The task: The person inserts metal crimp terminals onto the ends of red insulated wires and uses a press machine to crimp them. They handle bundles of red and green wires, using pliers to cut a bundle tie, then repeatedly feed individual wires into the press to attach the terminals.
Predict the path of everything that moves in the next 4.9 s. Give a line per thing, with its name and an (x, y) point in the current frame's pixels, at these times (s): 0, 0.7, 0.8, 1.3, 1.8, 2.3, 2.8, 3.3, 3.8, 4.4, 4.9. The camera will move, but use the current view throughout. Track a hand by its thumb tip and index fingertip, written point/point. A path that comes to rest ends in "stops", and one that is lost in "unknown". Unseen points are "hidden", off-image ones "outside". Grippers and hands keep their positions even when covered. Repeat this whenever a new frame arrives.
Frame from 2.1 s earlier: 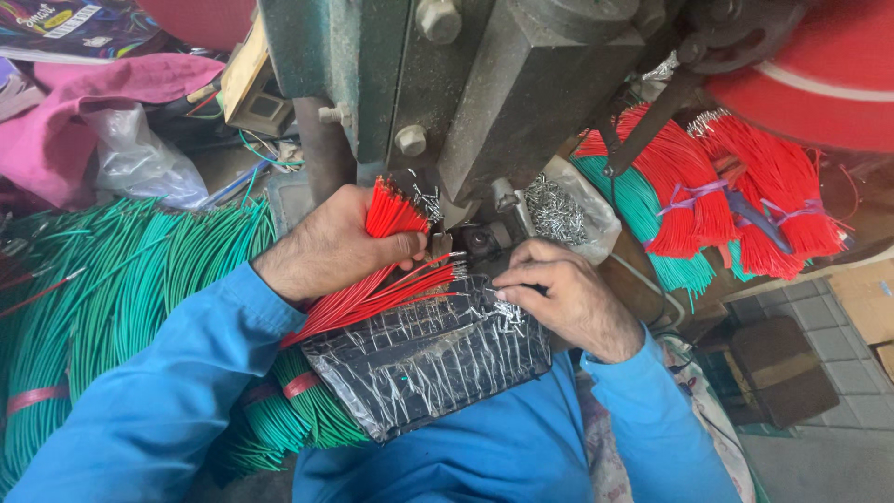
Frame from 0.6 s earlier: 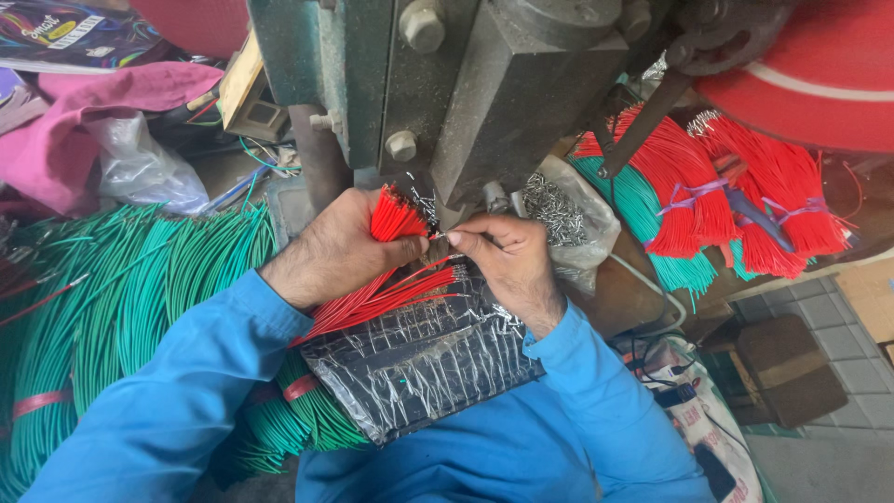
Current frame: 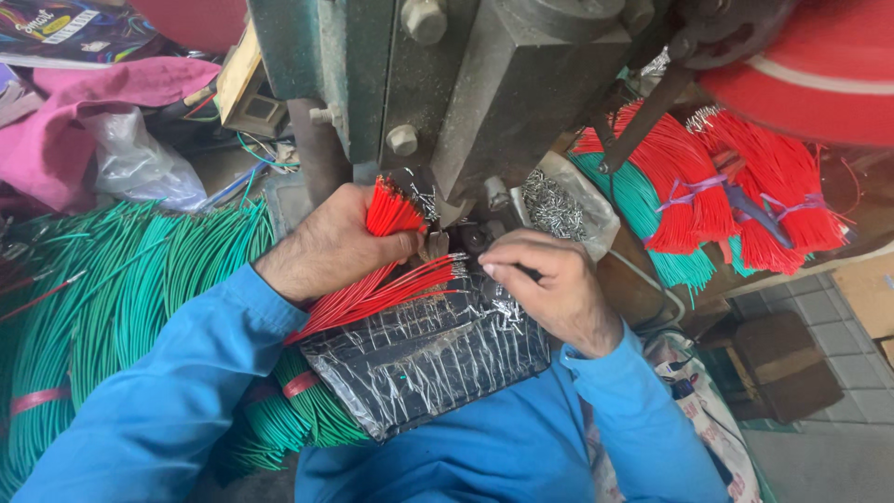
metal crimp terminal: hidden (494, 232) (454, 233) (442, 232) (442, 232) hidden hidden hidden hidden hidden hidden
metal crimp terminal: hidden hidden hidden hidden hidden hidden (483, 240) (446, 233) (444, 232) hidden hidden
right hand: (493, 270)/(486, 260) (505, 235)/(497, 225) (489, 234)/(481, 221) (455, 235)/(448, 231) (454, 233)/(449, 230) (493, 294)/(486, 277) (493, 240)/(488, 232) (458, 237)/(454, 233) (454, 235)/(451, 234) (457, 233)/(451, 233) (521, 274)/(515, 262)

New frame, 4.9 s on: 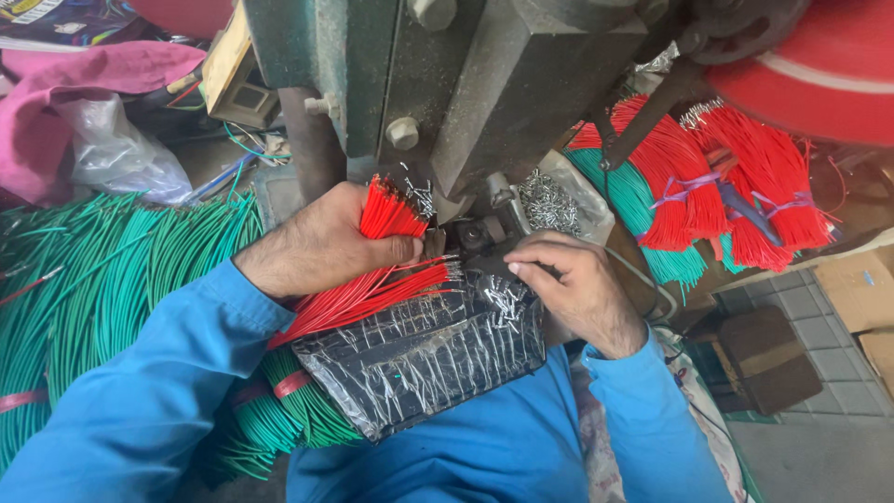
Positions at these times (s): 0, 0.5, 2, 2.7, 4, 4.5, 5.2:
left hand: (418, 254)/(419, 249) (412, 254)/(418, 241) (405, 244)/(414, 230) (410, 248)/(417, 236) (409, 245)/(417, 235) (409, 248)/(417, 238) (404, 245)/(410, 232)
right hand: (516, 270)/(510, 259) (513, 259)/(511, 254) (476, 288)/(471, 278) (475, 232)/(471, 220) (493, 269)/(489, 259) (487, 235)/(478, 229) (453, 232)/(451, 230)

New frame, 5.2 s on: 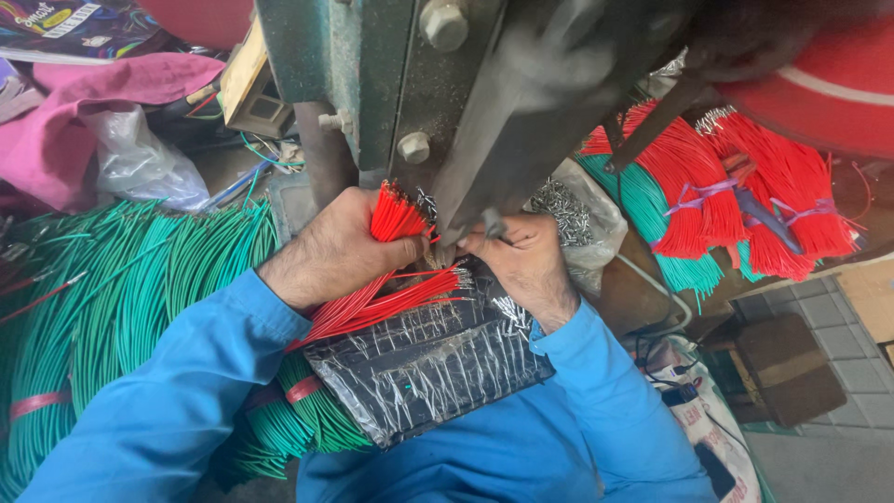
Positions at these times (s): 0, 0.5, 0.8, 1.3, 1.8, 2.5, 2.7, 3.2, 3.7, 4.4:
metal crimp terminal: hidden hidden hidden (487, 230) (451, 236) hidden hidden hidden hidden hidden
metal crimp terminal: hidden hidden hidden hidden hidden hidden hidden hidden (489, 237) (449, 235)
right hand: (464, 238)/(463, 236) (519, 300)/(512, 284) (507, 293)/(503, 283) (499, 239)/(491, 229) (463, 239)/(457, 236) (510, 299)/(502, 284) (506, 291)/(503, 281) (505, 294)/(501, 284) (498, 243)/(493, 231) (463, 239)/(457, 235)

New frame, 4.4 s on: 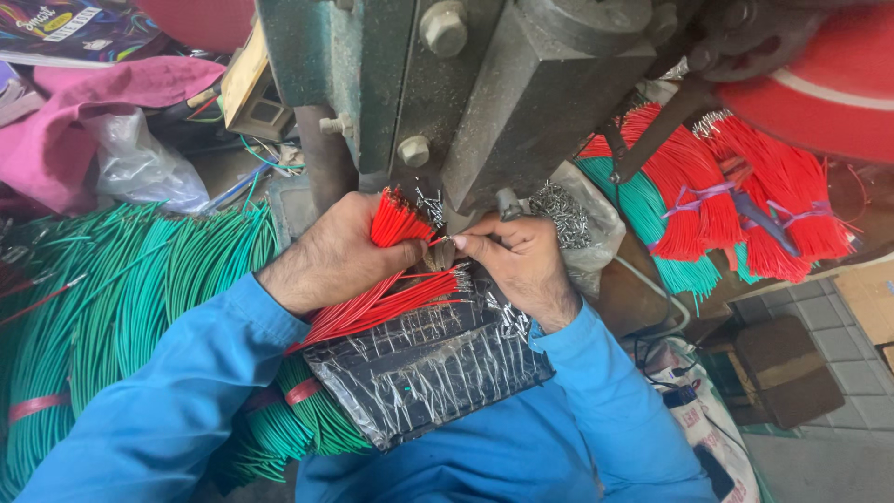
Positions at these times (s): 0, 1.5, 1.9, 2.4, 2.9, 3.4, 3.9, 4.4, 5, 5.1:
metal crimp terminal: hidden (488, 244) (449, 242) (443, 241) hidden hidden hidden hidden hidden hidden
metal crimp terminal: hidden hidden hidden hidden (493, 281) (460, 239) (447, 239) hidden hidden hidden
right hand: (462, 241)/(456, 237) (500, 251)/(494, 241) (462, 241)/(457, 239) (460, 244)/(457, 242) (507, 281)/(504, 273) (484, 240)/(475, 230) (459, 242)/(454, 239) (489, 273)/(481, 263) (480, 243)/(472, 230) (473, 243)/(469, 229)

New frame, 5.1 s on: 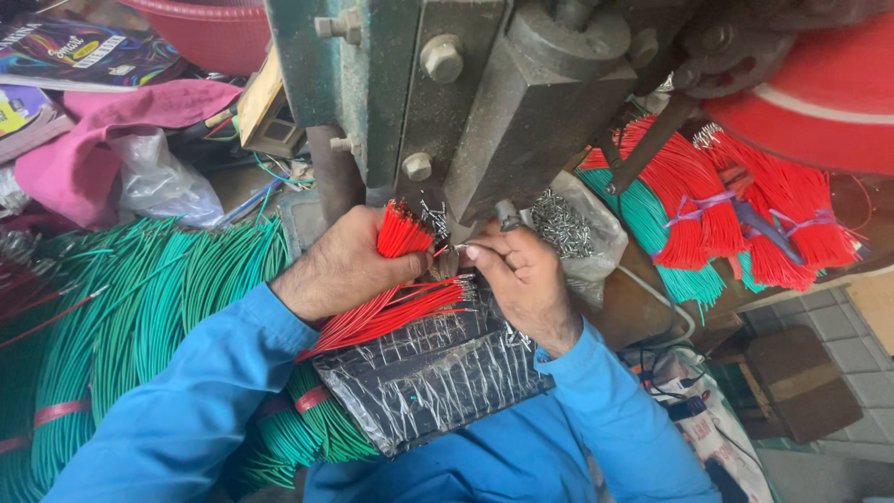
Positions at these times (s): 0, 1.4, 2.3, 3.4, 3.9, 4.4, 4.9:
right hand: (477, 253)/(473, 239) (505, 293)/(493, 275) (466, 254)/(465, 254) (513, 281)/(507, 264) (500, 249)/(491, 241) (465, 254)/(462, 250) (466, 256)/(460, 250)

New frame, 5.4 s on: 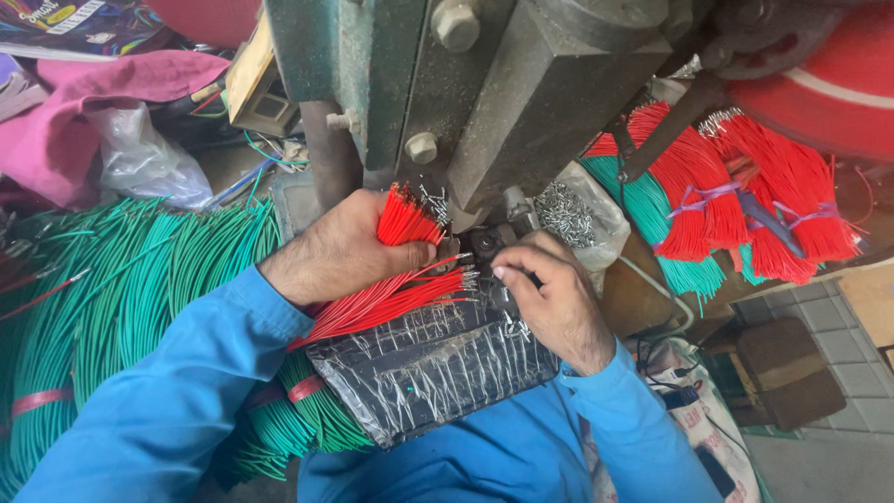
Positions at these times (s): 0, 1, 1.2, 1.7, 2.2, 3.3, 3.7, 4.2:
metal crimp terminal: hidden hidden hidden hidden hidden (496, 249) (464, 237) (455, 239)
right hand: (499, 271)/(497, 262) (510, 276)/(507, 268) (527, 257)/(522, 252) (472, 242)/(467, 235) (471, 243)/(468, 242) (509, 247)/(503, 240) (476, 240)/(469, 235) (468, 242)/(464, 242)

